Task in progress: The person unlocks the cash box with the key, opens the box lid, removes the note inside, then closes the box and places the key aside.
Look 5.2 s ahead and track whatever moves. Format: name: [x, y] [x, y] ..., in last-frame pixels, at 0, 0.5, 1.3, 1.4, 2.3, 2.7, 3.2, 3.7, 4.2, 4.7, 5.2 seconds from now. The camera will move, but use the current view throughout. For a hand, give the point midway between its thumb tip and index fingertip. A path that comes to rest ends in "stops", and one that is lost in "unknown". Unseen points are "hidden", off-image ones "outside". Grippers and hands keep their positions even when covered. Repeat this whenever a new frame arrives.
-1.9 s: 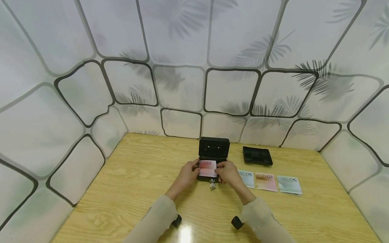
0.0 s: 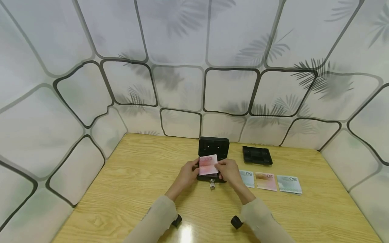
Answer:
pink 100 banknote: [208, 165] [214, 161] [233, 160] [236, 161] [261, 187] [252, 195] [246, 198] [246, 199] [247, 201] [246, 200] [242, 202]
right hand: [215, 165] [221, 162] [241, 161] [244, 162] [266, 188] [258, 196] [252, 202] [253, 202] [254, 202] [255, 203] [255, 190]

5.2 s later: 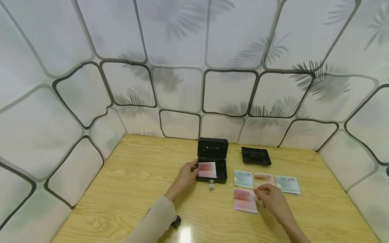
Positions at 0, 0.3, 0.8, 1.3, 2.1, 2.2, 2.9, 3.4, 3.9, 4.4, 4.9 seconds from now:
pink 100 banknote: [207, 169] [207, 169] [207, 169] [207, 169] [207, 170] [207, 169] [206, 168] [206, 167] [209, 165] [211, 161] [215, 156]
right hand: [254, 190] [246, 179] [230, 168] [220, 166] [213, 169] [213, 169] [211, 171] [212, 171] [215, 170] [217, 165] [221, 160]

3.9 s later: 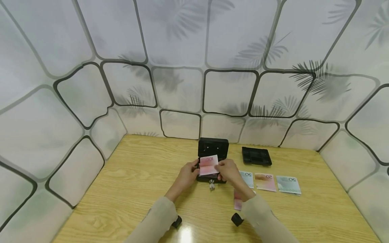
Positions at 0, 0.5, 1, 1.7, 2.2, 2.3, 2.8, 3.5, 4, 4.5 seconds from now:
pink 100 banknote: [209, 165] [211, 161] [216, 157] [231, 156] [243, 160] [246, 160] [265, 169] [286, 186] [279, 198] [272, 203]
right hand: [216, 170] [217, 165] [221, 160] [237, 161] [249, 165] [252, 165] [273, 175] [293, 193] [285, 203] [280, 207]

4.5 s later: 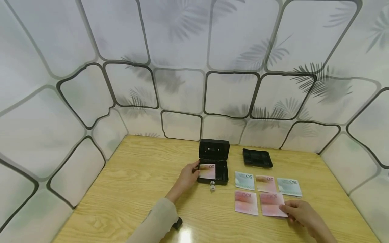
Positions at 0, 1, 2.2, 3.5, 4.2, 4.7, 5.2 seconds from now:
right hand: [280, 209] [281, 207] [240, 168] [220, 163] [215, 169] [210, 170] [210, 170]

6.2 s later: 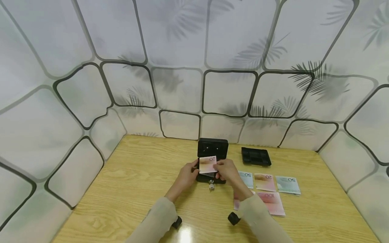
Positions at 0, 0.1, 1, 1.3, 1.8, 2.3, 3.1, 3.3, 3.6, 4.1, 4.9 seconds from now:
orange-pink 20 banknote: [208, 165] [208, 164] [213, 155] [220, 155] [238, 157] [262, 162] [290, 173] [296, 179] [303, 188] [302, 202] [296, 207]
right hand: [213, 167] [213, 167] [220, 159] [226, 160] [244, 162] [267, 167] [295, 178] [303, 183] [309, 192] [307, 206] [302, 210]

